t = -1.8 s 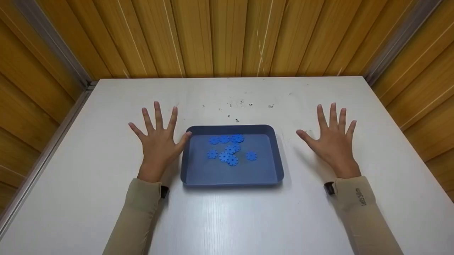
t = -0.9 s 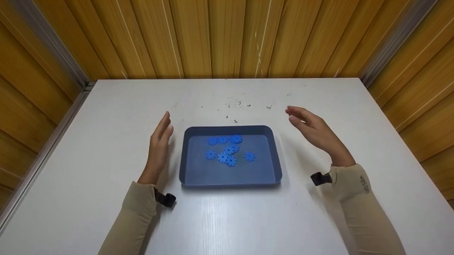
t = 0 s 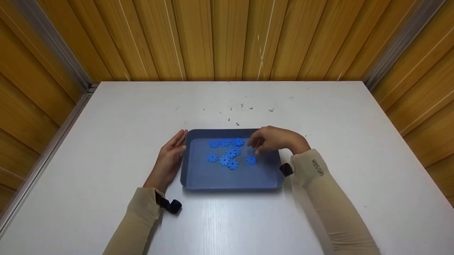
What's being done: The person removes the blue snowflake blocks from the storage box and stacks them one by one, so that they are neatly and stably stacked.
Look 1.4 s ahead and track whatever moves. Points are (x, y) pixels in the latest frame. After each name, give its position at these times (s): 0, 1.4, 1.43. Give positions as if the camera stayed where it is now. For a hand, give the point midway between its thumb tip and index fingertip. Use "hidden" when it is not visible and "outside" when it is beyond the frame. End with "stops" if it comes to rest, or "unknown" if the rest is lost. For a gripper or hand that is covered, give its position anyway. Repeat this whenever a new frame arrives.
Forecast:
right hand: (257, 153) (254, 162) (254, 162)

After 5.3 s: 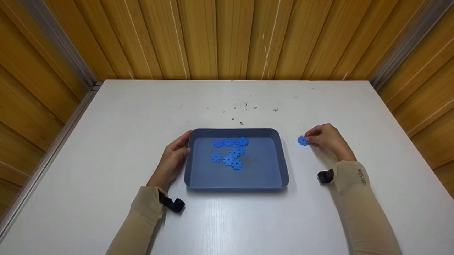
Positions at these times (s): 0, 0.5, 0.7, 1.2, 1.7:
right hand: (310, 140) (310, 140) (311, 138) (308, 130) (297, 126)

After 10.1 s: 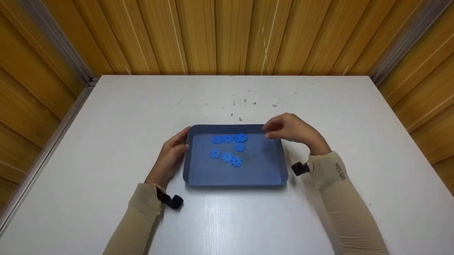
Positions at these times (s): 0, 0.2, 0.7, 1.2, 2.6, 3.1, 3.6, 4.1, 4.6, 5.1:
blue snowflake block: (236, 161) (236, 161) (236, 161) (236, 161) (238, 162) (241, 159) (249, 148) (260, 141) (272, 134) (287, 131)
right hand: (269, 136) (261, 141) (247, 151) (240, 160) (241, 161) (245, 157) (252, 148) (264, 139) (278, 133) (293, 131)

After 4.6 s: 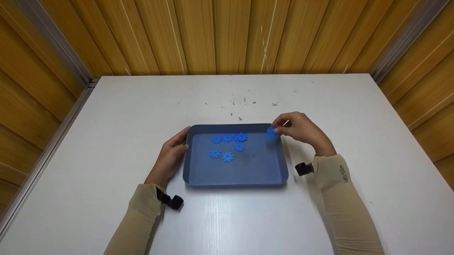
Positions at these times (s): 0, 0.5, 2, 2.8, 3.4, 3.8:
blue snowflake block: (272, 133) (287, 130) (303, 134) stops
right hand: (278, 132) (293, 129) (311, 133) (311, 131) (303, 124) (288, 125)

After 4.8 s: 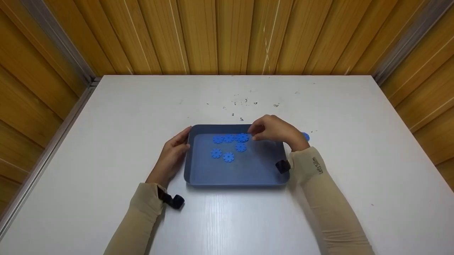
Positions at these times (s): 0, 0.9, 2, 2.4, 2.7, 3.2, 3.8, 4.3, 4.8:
blue snowflake block: (240, 147) (240, 148) (244, 149) (252, 143) (262, 138) (272, 135) (284, 133) (296, 134) (302, 135)
right hand: (255, 139) (243, 151) (248, 148) (256, 141) (266, 137) (278, 134) (291, 132) (302, 133) (310, 134)

